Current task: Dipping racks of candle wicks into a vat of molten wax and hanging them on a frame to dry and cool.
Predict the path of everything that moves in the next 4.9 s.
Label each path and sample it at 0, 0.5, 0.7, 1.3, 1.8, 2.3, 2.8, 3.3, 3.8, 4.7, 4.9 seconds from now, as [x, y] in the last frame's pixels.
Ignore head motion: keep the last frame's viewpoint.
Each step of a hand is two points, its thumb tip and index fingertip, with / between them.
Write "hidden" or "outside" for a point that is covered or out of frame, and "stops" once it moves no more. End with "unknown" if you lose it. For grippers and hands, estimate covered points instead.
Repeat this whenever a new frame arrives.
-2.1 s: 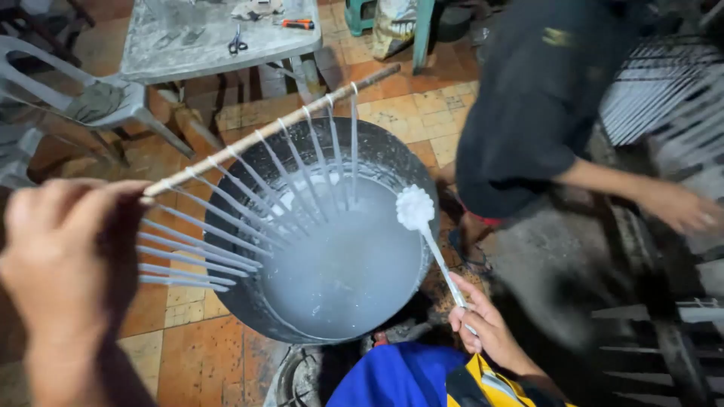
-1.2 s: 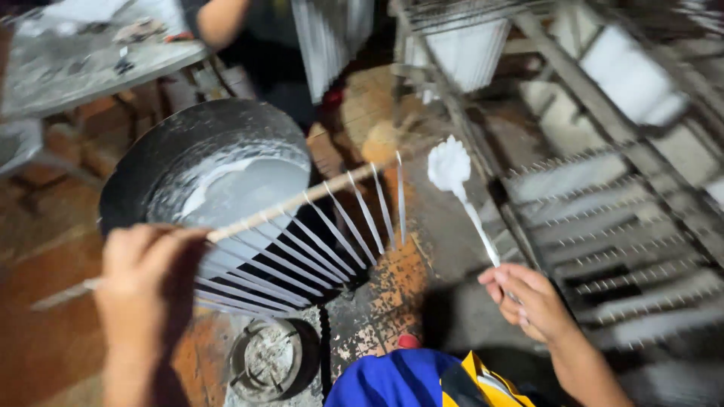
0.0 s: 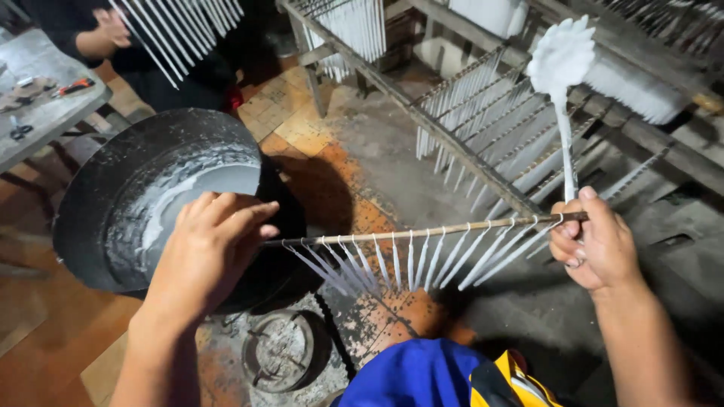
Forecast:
wax-coated ladle: [565, 130] [623, 125] [628, 125] [666, 124] outside outside outside outside outside outside outside
wooden rod of hanging candles: [402, 234] [429, 203] [427, 188] [444, 174] [518, 199] [620, 157] [678, 47] [666, 45] [608, 101] [581, 166] [567, 158]
left hand: [275, 233]/[278, 208] [478, 211]/[467, 203] [487, 196]/[470, 192] [342, 173]/[347, 139] [437, 226]/[433, 209] [548, 212]/[555, 189] [690, 92]/[668, 89] [706, 72]/[676, 82] [608, 121]/[588, 129] [562, 191]/[551, 194] [558, 199]/[544, 200]
right hand: [584, 188]/[580, 227] [632, 185]/[614, 222] [632, 185]/[612, 219] [677, 171]/[664, 191] outside outside outside outside outside outside outside

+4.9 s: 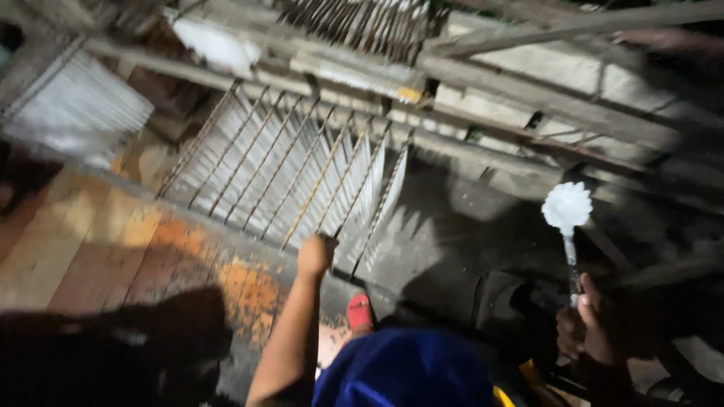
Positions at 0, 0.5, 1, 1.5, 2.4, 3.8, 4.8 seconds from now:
wax-coated ladle: [570, 251] [567, 253] [583, 277] [640, 275] [372, 153] outside outside
wooden rod of hanging candles: [345, 181] [360, 191] [350, 189] [350, 189] hidden hidden hidden
wooden rod of hanging candles: [382, 203] [382, 203] [382, 203] [388, 189] [196, 320] outside outside
left hand: [338, 242]/[330, 246] [339, 247]/[334, 246] [371, 249]/[361, 242] [352, 231]/[355, 233] outside outside outside/[106, 406]
right hand: [583, 300]/[583, 275] [583, 301]/[578, 280] [593, 326]/[595, 298] [632, 324]/[623, 299] [439, 188]/[410, 219] outside outside

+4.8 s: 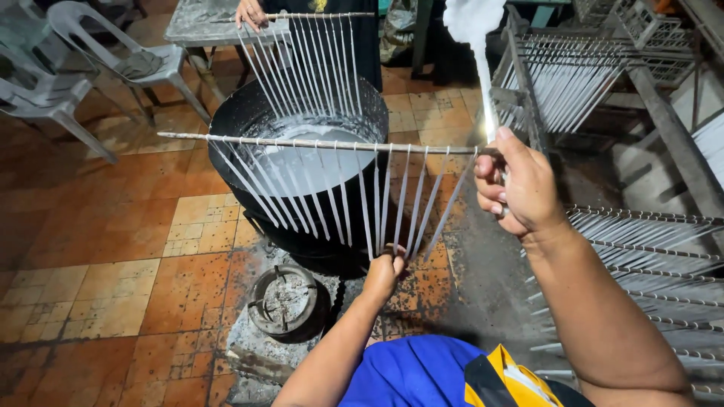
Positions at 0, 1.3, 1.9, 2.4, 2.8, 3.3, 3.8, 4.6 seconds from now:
wax-coated ladle: [485, 85] [488, 107] [496, 100] [509, 99] [523, 95] [536, 94] [521, 101] [532, 78]
wooden rod of hanging candles: [334, 145] [341, 139] [344, 130] [355, 127] [365, 123] [366, 115] [355, 116] [365, 94]
left hand: [405, 255]/[403, 259] [392, 267]/[398, 264] [390, 266]/[397, 259] [395, 272]/[399, 260] [389, 275]/[401, 268] [395, 280]/[397, 276] [430, 203]/[423, 194] [409, 266]/[410, 262]
right hand: [501, 126]/[479, 170] [497, 136]/[471, 179] [504, 132]/[475, 176] [516, 131]/[484, 175] [530, 128]/[498, 171] [537, 129]/[501, 169] [526, 131]/[490, 172] [542, 106]/[518, 140]

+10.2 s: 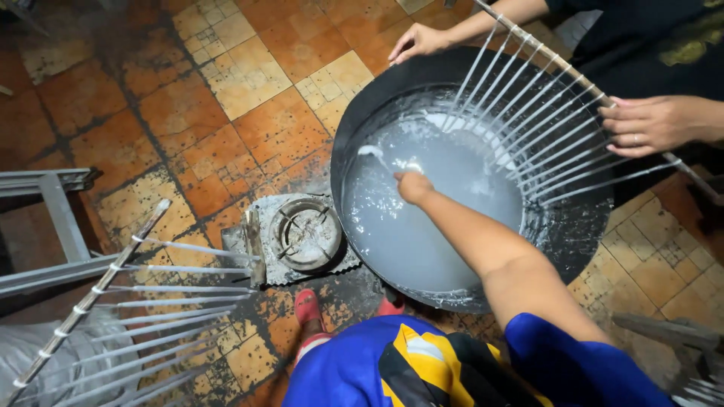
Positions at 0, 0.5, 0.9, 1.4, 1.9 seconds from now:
wax-coated ladle: [387, 166] [396, 163] [382, 217] [389, 275] outside
wooden rod of hanging candles: hidden hidden hidden [117, 88] outside
right hand: [399, 182]/[392, 175] [411, 204]/[409, 189] [370, 284]/[378, 257] [380, 345]/[383, 314] outside

